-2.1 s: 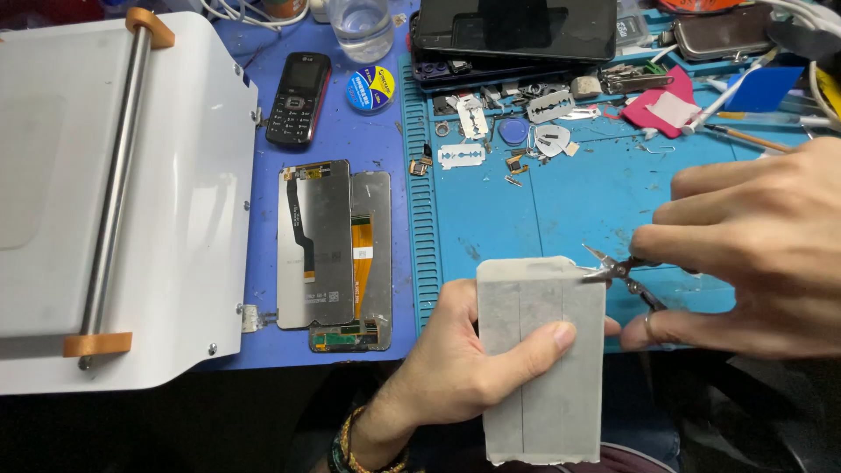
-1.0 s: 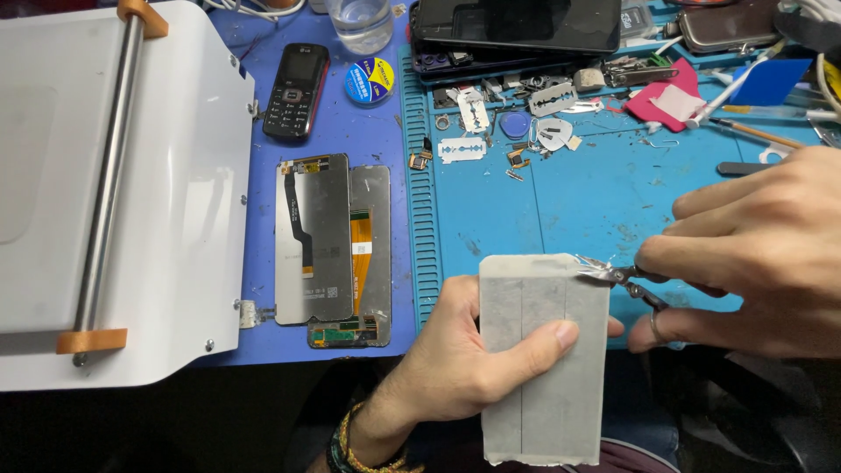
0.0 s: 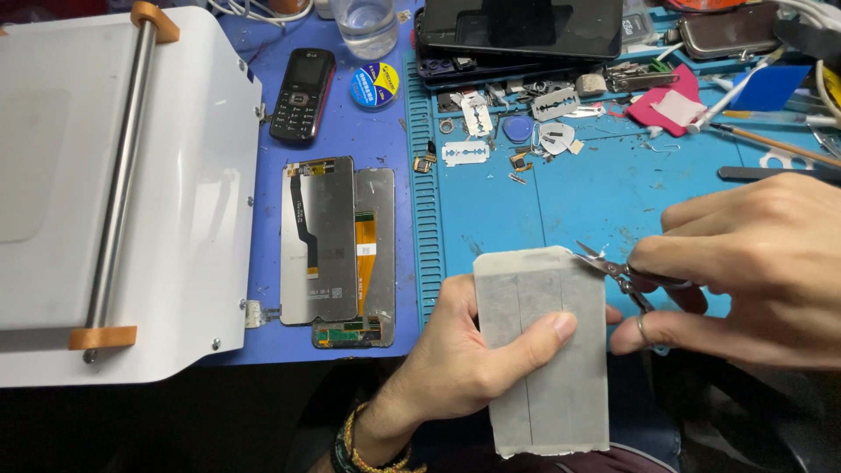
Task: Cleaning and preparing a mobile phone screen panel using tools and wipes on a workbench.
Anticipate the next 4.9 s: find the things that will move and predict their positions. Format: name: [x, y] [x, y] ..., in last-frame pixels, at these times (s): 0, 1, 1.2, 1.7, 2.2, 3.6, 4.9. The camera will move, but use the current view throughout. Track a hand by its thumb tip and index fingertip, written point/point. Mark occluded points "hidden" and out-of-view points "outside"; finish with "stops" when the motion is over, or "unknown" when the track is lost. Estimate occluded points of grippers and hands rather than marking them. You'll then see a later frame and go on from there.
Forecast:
phone screen panel covered in white tape: [544, 351] [545, 359] [542, 358] [540, 360] [523, 354] [628, 293] [475, 283]
small metal scissors: [624, 276] [604, 247] [608, 237] [629, 248] [612, 231] [715, 140] [652, 242]
left hand: [575, 320]/[602, 310] [583, 353]/[596, 305] [578, 347]/[591, 307] [573, 352]/[592, 313] [552, 353]/[584, 307] [568, 304]/[569, 267] [538, 282]/[552, 223]
right hand: [619, 345]/[666, 298] [592, 291]/[583, 287] [585, 284]/[587, 274] [611, 276]/[611, 285] [605, 270]/[590, 254] [675, 189]/[666, 159] [629, 291]/[626, 222]

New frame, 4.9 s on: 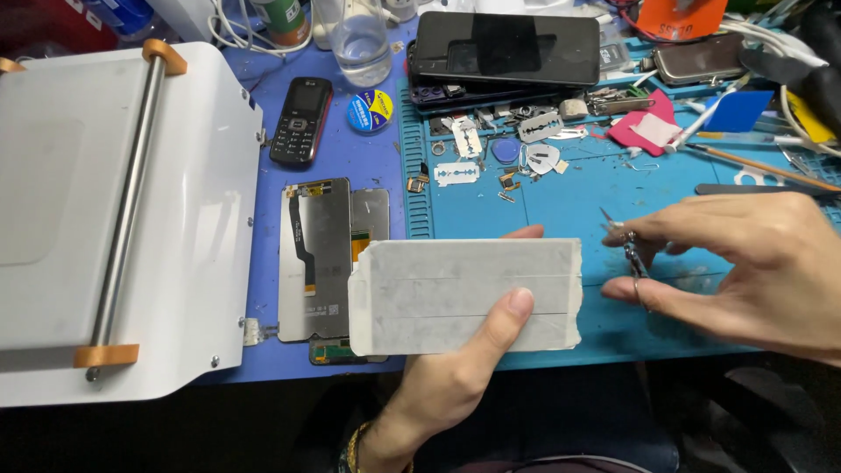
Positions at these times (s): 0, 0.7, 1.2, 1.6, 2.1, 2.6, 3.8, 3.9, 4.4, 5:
small metal scissors: [632, 252] [597, 257] [606, 273] [613, 274] [609, 272] [614, 275] [616, 279] stops
left hand: [524, 293]/[536, 237] [529, 295]/[548, 240] [527, 298]/[546, 249] [528, 300]/[547, 250] [527, 298]/[546, 249] [530, 301]/[553, 255] [527, 306]/[561, 266] [527, 305]/[559, 264] [530, 307]/[555, 260] [534, 311]/[561, 265]
right hand: [613, 299]/[607, 234] [583, 302]/[592, 246] [599, 310]/[594, 249] [608, 315]/[600, 258] [605, 320]/[596, 267] [613, 319]/[620, 258] [616, 330]/[611, 261] [611, 325]/[615, 250] [608, 327]/[623, 253] [618, 331]/[621, 257]

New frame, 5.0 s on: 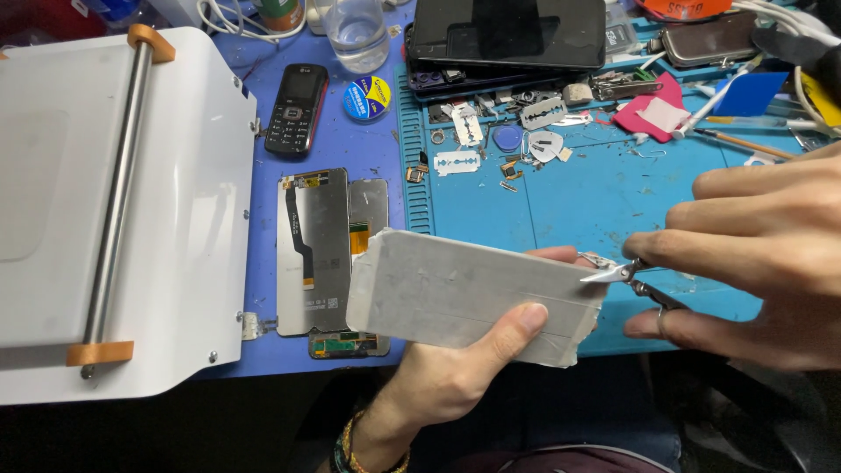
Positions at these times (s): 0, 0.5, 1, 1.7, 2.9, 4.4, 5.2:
phone screen panel covered in white tape: [474, 297] [473, 297] [473, 297] [471, 289] [476, 309] [519, 321] [516, 319]
small metal scissors: [629, 275] [628, 275] [628, 275] [691, 227] [651, 260] outside outside
left hand: [542, 307]/[571, 258] [543, 307]/[569, 257] [540, 306]/[572, 259] [534, 303]/[556, 237] [547, 316]/[551, 239] [539, 306]/[506, 259] [538, 313]/[495, 255]
right hand: [628, 327]/[633, 249] [625, 327]/[623, 243] [624, 329]/[626, 243] [662, 283]/[630, 224] [645, 292]/[625, 290] outside outside

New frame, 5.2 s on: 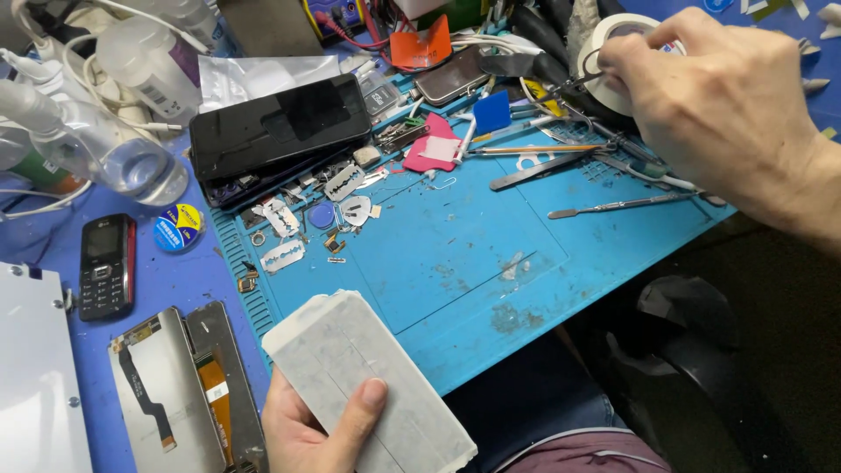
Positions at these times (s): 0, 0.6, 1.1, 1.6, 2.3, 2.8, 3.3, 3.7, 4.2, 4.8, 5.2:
phone screen panel covered in white tape: [367, 392] [368, 404] [366, 412] [365, 417] [384, 400] [388, 398] [383, 398] [386, 408] [390, 410] [395, 414] [388, 421]
small metal scissors: [576, 84] [517, 160] stops
thin metal blade tool: hidden hidden hidden hidden [469, 255] [442, 277] [446, 282] [445, 292] [438, 310] [443, 317] [453, 275]
white and green toothbrush: [674, 181] [661, 211] [652, 234] [636, 239] stops
left hand: [377, 380]/[335, 334] [368, 393]/[348, 332] [366, 400]/[348, 341] [354, 395]/[345, 341] [380, 336]/[362, 304] [386, 332]/[385, 307] [383, 335]/[387, 305] [389, 329]/[393, 315] [398, 334]/[400, 329] [408, 337]/[405, 336] [386, 331]/[388, 331]
right hand: [603, 66]/[622, 59] [615, 175]/[634, 177] [606, 177]/[619, 172] [651, 167]/[650, 137] [486, 255]/[478, 256] [446, 266]/[440, 275] [449, 270]/[443, 278] [451, 286]/[440, 291] [457, 300]/[437, 306] [457, 305]/[436, 309] [465, 261]/[455, 263]

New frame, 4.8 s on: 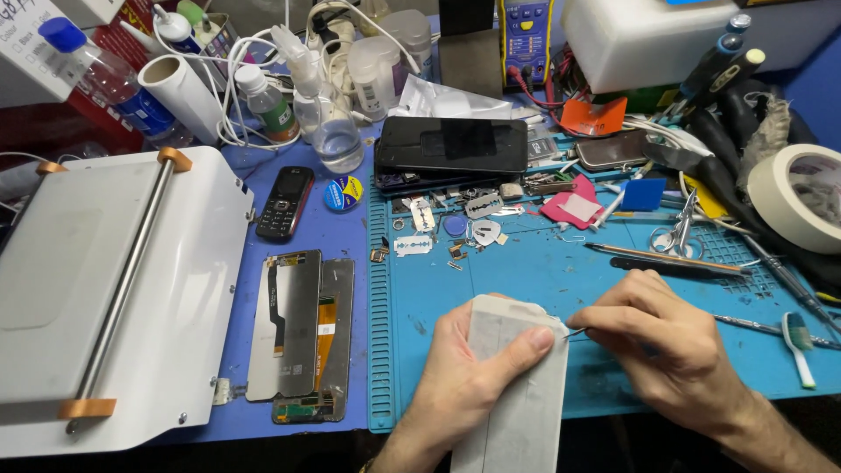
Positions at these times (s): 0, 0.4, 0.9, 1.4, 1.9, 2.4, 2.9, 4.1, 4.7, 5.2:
thin metal blade tool: [578, 331] [596, 301] [576, 317] [577, 324] [583, 319] [576, 335] [575, 334] [587, 323] [573, 320] [568, 332]
left hand: [548, 332]/[539, 333] [533, 319]/[529, 322] [536, 316]/[537, 316] [533, 320]/[537, 318] [534, 316]/[533, 319] [541, 331]/[537, 333] [535, 326]/[532, 332] [525, 316]/[525, 315] [524, 311]/[525, 305] [525, 314]/[528, 311]
right hand: [597, 325]/[573, 322] [613, 293]/[603, 291] [593, 306]/[578, 307] [595, 314]/[575, 317] [592, 313]/[581, 310] [595, 329]/[572, 331] [602, 330]/[580, 329] [604, 322]/[586, 319] [588, 314]/[575, 311] [598, 323]/[571, 323]

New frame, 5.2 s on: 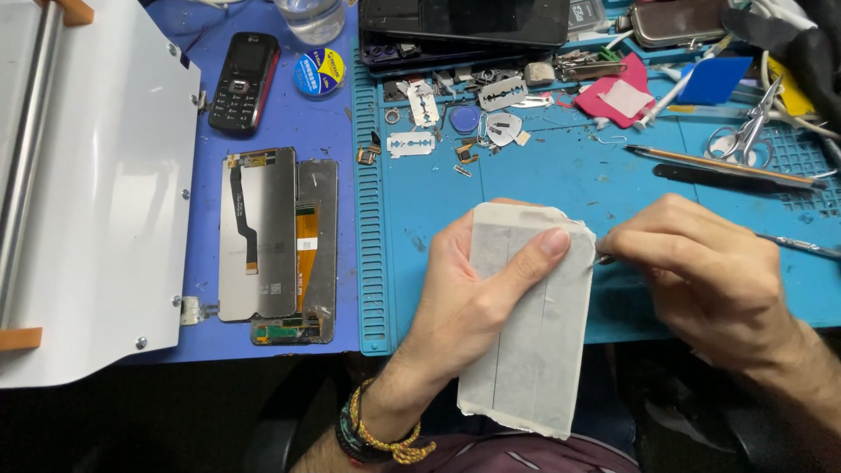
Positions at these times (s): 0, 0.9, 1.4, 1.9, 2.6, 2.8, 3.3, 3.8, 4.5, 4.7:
phone screen panel covered in white tape: [526, 319] [526, 319] [529, 320] [527, 326] [521, 313] [522, 297] [524, 295] [533, 297] [511, 283] [517, 284]
thin metal blade tool: [603, 259] [626, 259] [611, 266] [608, 271] [612, 269] [623, 238] [593, 270] [596, 268] [584, 294] [601, 290]
left hand: [560, 237]/[559, 233] [564, 238]/[562, 234] [570, 240]/[565, 239] [567, 242]/[562, 241] [544, 213]/[537, 213] [543, 209]/[540, 197] [548, 212]/[545, 198] [566, 222]/[559, 204] [524, 202]/[520, 187] [528, 203]/[527, 187]
right hand: [646, 250]/[607, 248] [648, 234]/[631, 243] [636, 245]/[615, 253] [640, 262]/[611, 260] [637, 269]/[614, 258] [639, 226]/[629, 231] [625, 258]/[599, 261] [626, 250]/[605, 252] [627, 278]/[590, 276] [628, 274]/[606, 273]

